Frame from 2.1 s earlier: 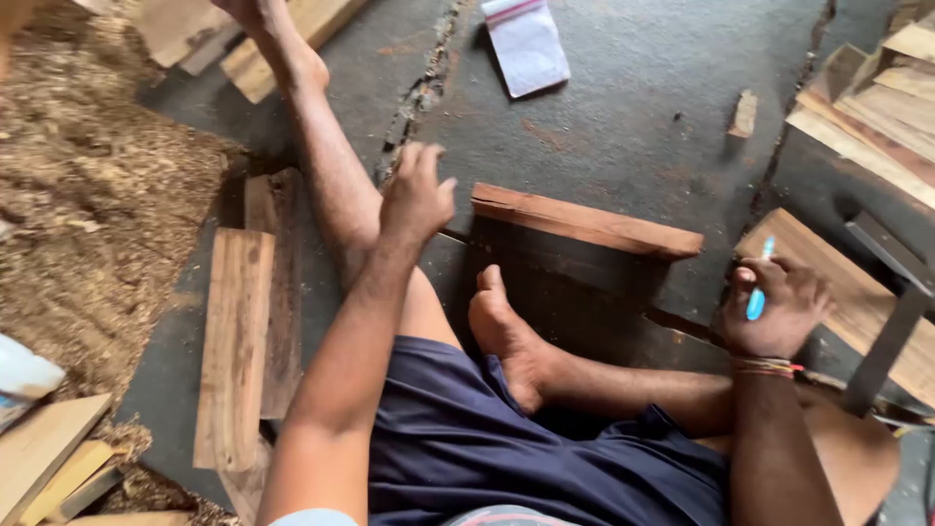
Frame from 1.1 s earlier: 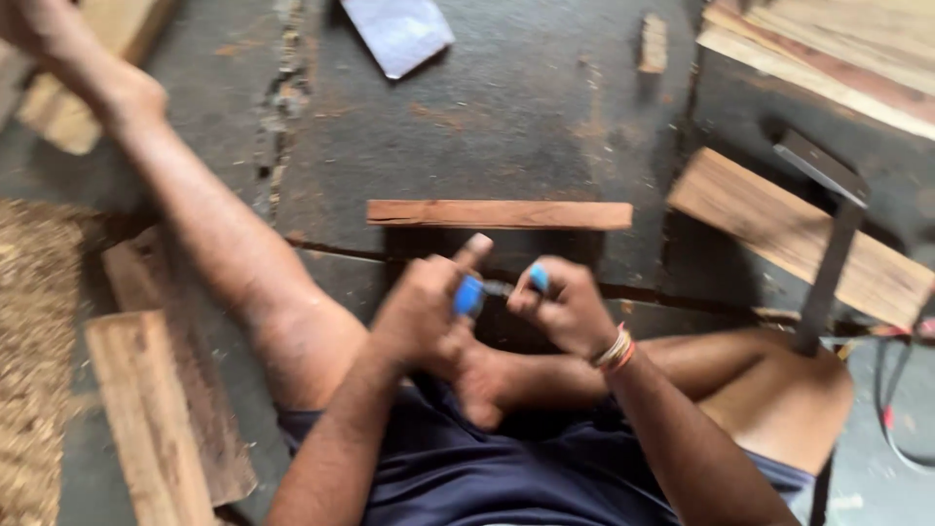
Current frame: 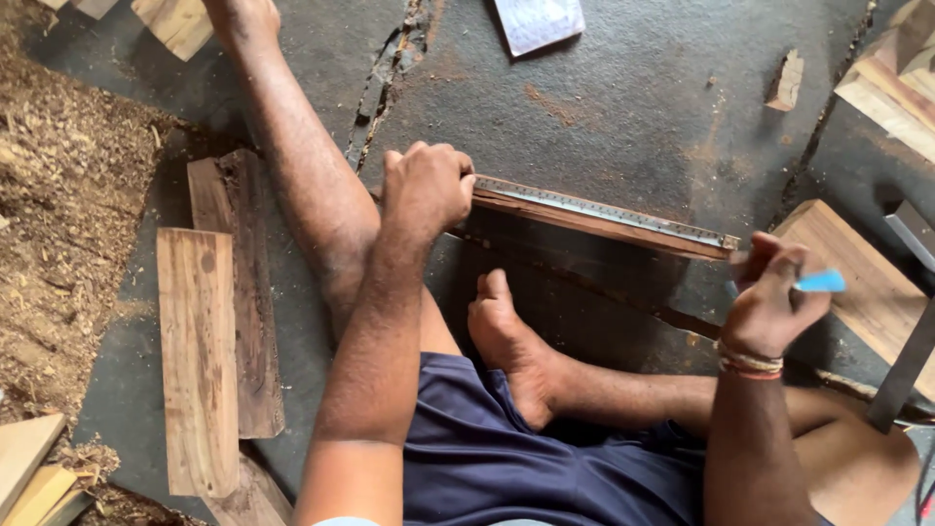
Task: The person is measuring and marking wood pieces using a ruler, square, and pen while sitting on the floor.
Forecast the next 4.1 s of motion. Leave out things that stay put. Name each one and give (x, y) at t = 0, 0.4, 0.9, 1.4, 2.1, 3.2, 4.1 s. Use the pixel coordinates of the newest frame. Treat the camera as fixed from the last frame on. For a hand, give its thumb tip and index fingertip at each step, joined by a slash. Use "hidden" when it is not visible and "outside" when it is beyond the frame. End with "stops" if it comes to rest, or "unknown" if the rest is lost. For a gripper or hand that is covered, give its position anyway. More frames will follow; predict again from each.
blue and white pen: (804, 283) (550, 223) (544, 204) (546, 201) (571, 203) (835, 276) (847, 263)
blue tape measure: (465, 181) (467, 179) (475, 177) (475, 178) (478, 177) (453, 209) (471, 215)
left hand: (474, 178)/(468, 174) (473, 176)/(466, 170) (470, 172)/(467, 171) (475, 173)/(469, 170) (476, 174)/(473, 170) (464, 206)/(465, 202) (461, 217)/(473, 209)
right hand: (787, 237)/(753, 242) (517, 194)/(514, 188) (505, 186)/(504, 180) (508, 186)/(507, 182) (533, 189)/(525, 187) (784, 248)/(787, 240) (797, 242)/(795, 234)

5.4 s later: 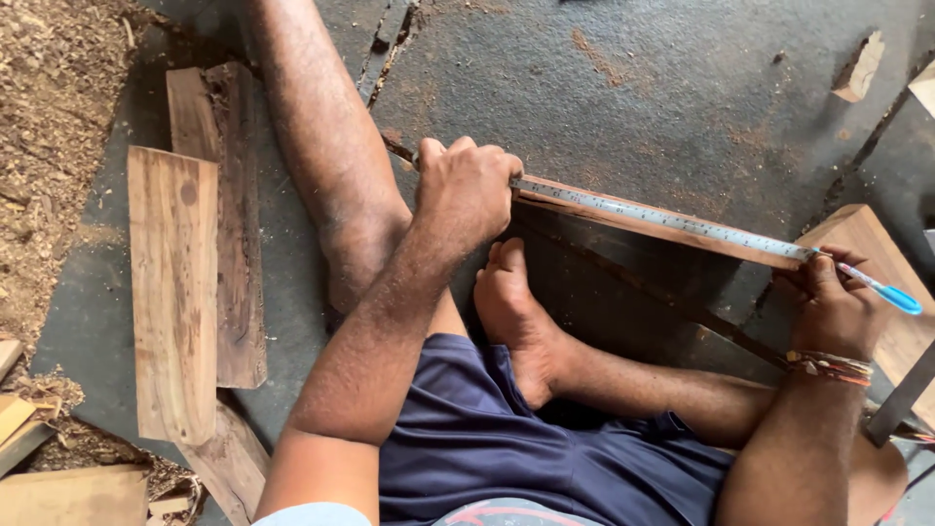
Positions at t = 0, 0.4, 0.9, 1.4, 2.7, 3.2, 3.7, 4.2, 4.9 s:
reddish-brown wood block: (660, 226) (660, 226) (660, 226) (660, 226) (660, 226) (660, 226) (660, 226) (660, 226) (685, 167)
blue and white pen: (869, 282) (877, 284) (871, 278) (866, 268) outside outside (890, 343) (702, 226) (720, 219)
blue tape measure: (508, 184) (506, 184) (525, 185) (546, 192) (497, 150) (474, 161) (453, 172) stops
dark metal try square: (909, 387) (909, 387) (909, 387) (909, 387) (909, 387) outside (674, 289) (623, 102) (603, 91)
left hand: (500, 180)/(515, 176) (500, 183)/(514, 180) (509, 181)/(506, 176) (511, 181)/(512, 175) (509, 145)/(514, 145) (492, 123)/(484, 111) (632, 316)/(637, 312) (639, 193)/(641, 194) (617, 164)/(607, 151)
right hand: (823, 257)/(820, 253) (811, 262)/(820, 251) (831, 248)/(835, 239) (828, 248)/(831, 238) outside outside (895, 351)/(896, 292) (639, 242)/(692, 189) (690, 220)/(713, 199)

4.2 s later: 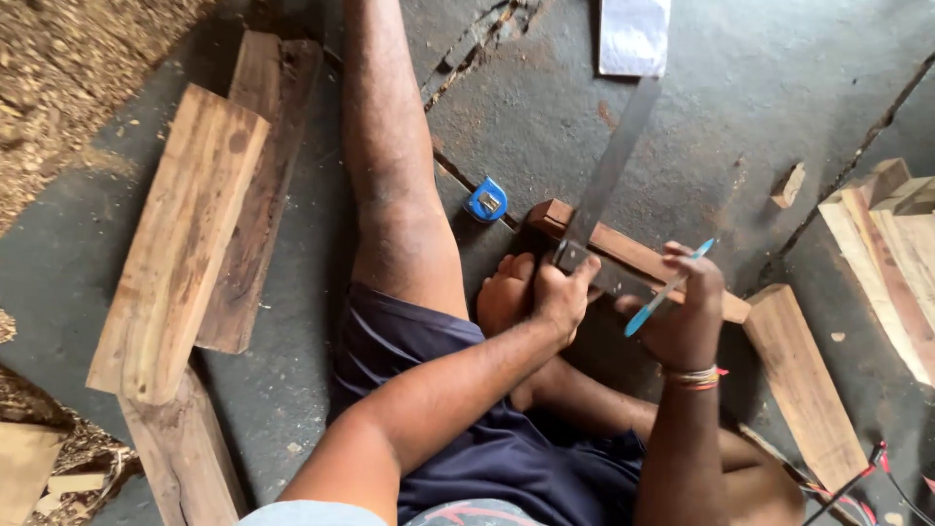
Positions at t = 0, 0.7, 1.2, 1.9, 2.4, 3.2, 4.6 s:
reddish-brown wood block: (636, 256) (643, 247) (646, 247) (635, 234) (635, 234) (641, 240) (654, 240)
blue and white pen: (669, 288) (663, 292) (667, 290) (674, 229) (683, 239) (660, 274) (705, 238)
dark metal try square: (602, 187) (599, 173) (602, 168) (606, 159) (605, 157) (586, 149) (600, 147)
left hand: (598, 261)/(596, 263) (594, 231)/(582, 221) (596, 229)/(582, 216) (596, 228)/(575, 215) (597, 217)/(576, 208) (611, 246)/(634, 217) (609, 250)/(623, 240)
right hand: (615, 293)/(669, 257) (639, 289)/(664, 275) (641, 286)/(666, 270) (646, 210)/(642, 192) (662, 218)/(658, 197) (623, 267)/(646, 245) (670, 220)/(664, 200)

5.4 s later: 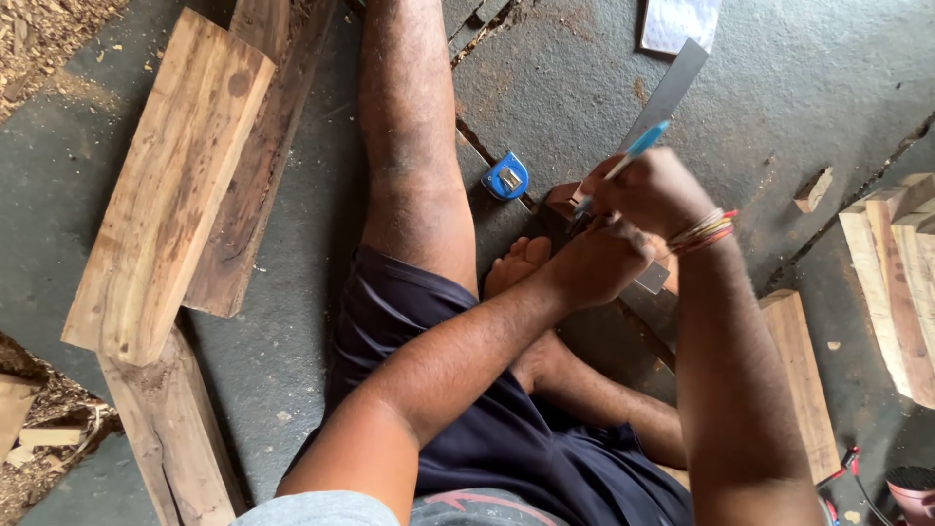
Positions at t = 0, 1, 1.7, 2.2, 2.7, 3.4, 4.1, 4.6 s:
reddish-brown wood block: (657, 256) (628, 264) (663, 314) stops
blue and white pen: (625, 161) (685, 302) (697, 364) (615, 341) (719, 389) (649, 321) stops
blue tape measure: (507, 178) hidden (534, 197) (606, 336) (550, 231) (579, 230) stops
dark metal try square: (643, 124) (528, 76) (560, 84) stops
left hand: (636, 257)/(637, 260) (543, 131)/(566, 120) (514, 207)/(514, 170) (555, 334)/(626, 304) (559, 234)/(554, 229) (552, 230)/(556, 228) (560, 236)/(549, 229) (551, 225)/(546, 233)
right hand: (591, 182)/(593, 190) (646, 292)/(680, 277) (672, 333)/(699, 315) (578, 343)/(585, 344) (697, 393)/(698, 403) (654, 316)/(653, 313) (652, 322)/(648, 315) (651, 324)/(646, 313)

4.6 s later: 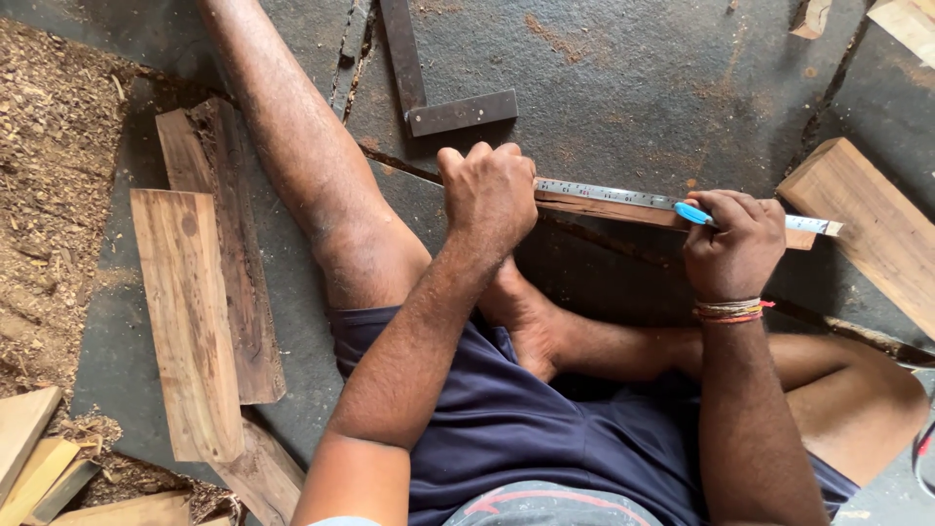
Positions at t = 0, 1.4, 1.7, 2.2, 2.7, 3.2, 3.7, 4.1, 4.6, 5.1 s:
blue and white pen: (697, 215) (675, 241) (699, 241) (689, 231) (686, 230) (688, 230) (692, 228) (677, 230) (678, 229) (697, 238)
right hand: (708, 211)/(693, 203) (652, 213)/(640, 217) (664, 211)/(653, 205) (638, 210)/(636, 205) (637, 210)/(635, 203) (636, 210)/(635, 204) (637, 214)/(633, 208) (626, 210)/(629, 204) (627, 210)/(628, 203) (642, 221)/(640, 218)

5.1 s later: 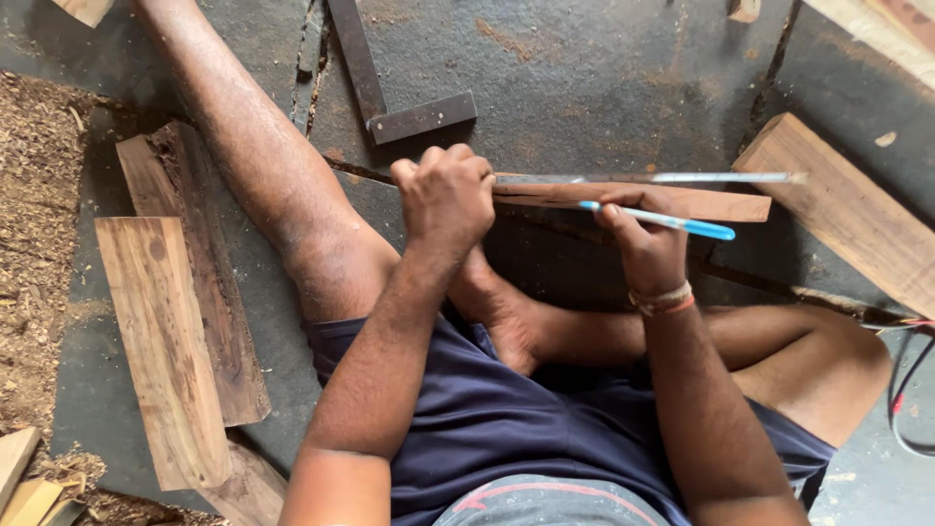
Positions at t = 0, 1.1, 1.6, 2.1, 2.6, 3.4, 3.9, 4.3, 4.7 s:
reddish-brown wood block: (628, 197) (628, 197) (628, 197) (628, 197) (628, 197) (583, 191) (569, 184) (562, 181) (561, 178)
blue and white pen: (657, 219) (709, 250) (668, 272) (633, 270) (726, 202) (676, 256) (671, 253) (675, 250) (682, 245)
blue tape measure: (488, 180) (424, 223) stops
dark metal try square: (362, 79) (351, 51) (638, 141) (606, 146) (630, 167) (598, 126) (581, 128) (581, 119) (577, 120)
left hand: (491, 172)/(486, 179) (435, 104)/(429, 73) (572, 253)/(558, 216) (540, 233)/(555, 193) (626, 241)/(612, 226) (612, 210)/(616, 209) (624, 230)/(639, 199) (630, 220)/(642, 197) (633, 217)/(649, 192)
right hand: (604, 208)/(602, 205) (674, 220)/(663, 208) (645, 242)/(593, 225) (584, 242)/(572, 229) (665, 204)/(719, 144) (631, 268)/(651, 228) (632, 255)/(647, 223) (632, 252)/(650, 218) (637, 247)/(654, 213)

